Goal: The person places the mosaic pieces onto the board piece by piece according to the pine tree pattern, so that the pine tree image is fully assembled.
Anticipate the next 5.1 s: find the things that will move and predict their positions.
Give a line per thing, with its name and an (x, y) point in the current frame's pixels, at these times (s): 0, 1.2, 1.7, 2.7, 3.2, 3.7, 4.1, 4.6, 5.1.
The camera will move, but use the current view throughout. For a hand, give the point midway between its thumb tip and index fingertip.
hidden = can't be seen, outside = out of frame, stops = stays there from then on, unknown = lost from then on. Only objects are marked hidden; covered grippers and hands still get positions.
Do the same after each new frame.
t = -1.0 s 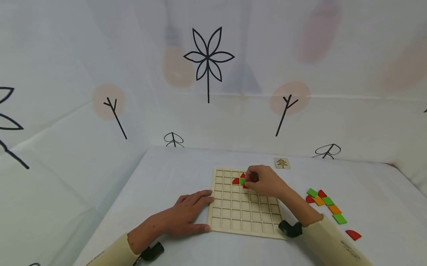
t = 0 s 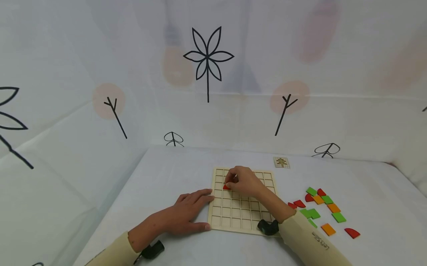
red quarter-circle mosaic piece: (292, 206) (292, 206) (292, 206) (289, 208) (291, 207) (285, 197) (275, 193) (263, 187) (260, 185)
right hand: (233, 185) (265, 194) (287, 199) (294, 209) (297, 208) (291, 198) (283, 195) (271, 189) (265, 184)

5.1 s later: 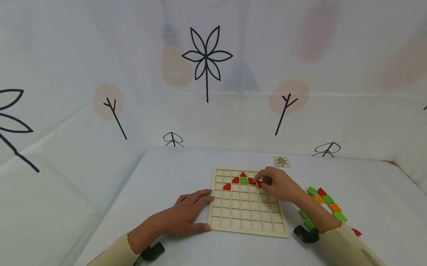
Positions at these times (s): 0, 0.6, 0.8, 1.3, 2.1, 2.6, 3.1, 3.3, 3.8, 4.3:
green square mosaic piece: (312, 191) (312, 191) (312, 191) (312, 191) (312, 191) (312, 193) (311, 194) (311, 193) (309, 192) (293, 189)
right hand: (265, 184) (264, 185) (265, 186) (275, 189) (316, 195) (318, 196) (317, 195) (317, 195) (314, 195) (297, 190)

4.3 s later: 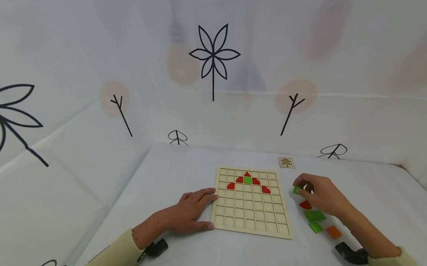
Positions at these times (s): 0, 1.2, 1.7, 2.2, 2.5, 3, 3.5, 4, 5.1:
green square mosaic piece: (298, 190) (250, 183) (240, 185) stops
right hand: (302, 191) (258, 184) (247, 185) (246, 186) (247, 186) (259, 192) (291, 195) (315, 196) (337, 200)

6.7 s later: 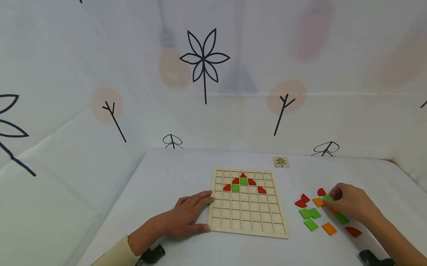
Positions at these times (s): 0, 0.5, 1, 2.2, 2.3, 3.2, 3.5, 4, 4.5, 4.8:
green square mosaic piece: (328, 198) (324, 193) (305, 187) (261, 186) (258, 186) (253, 189) stops
right hand: (336, 203) (334, 193) (314, 188) (268, 185) (266, 185) (261, 188) (261, 189) (267, 189) (295, 195) (312, 200)

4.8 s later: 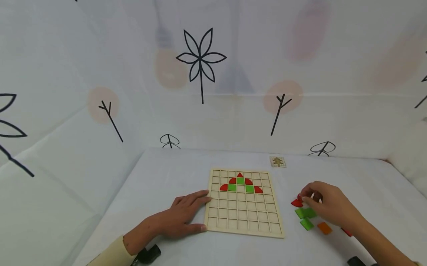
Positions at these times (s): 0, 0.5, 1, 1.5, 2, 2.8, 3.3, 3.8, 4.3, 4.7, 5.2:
orange square mosaic piece: (324, 228) (324, 228) (325, 227) (326, 226) (330, 219) (300, 204) (275, 195) (255, 190) (244, 186) (241, 189) (241, 189)
right hand: (308, 200) (326, 217) (329, 230) (331, 231) (332, 223) (303, 205) (279, 196) (260, 191) (251, 186) stops

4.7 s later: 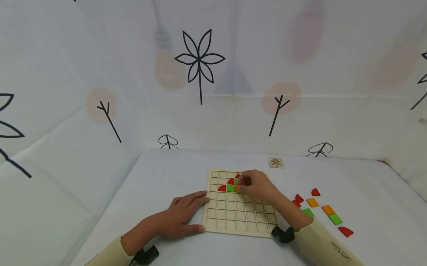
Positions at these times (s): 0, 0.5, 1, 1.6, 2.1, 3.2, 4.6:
right hand: (245, 189) (247, 187) (249, 187) (265, 192) (289, 197) (307, 203) (298, 200)

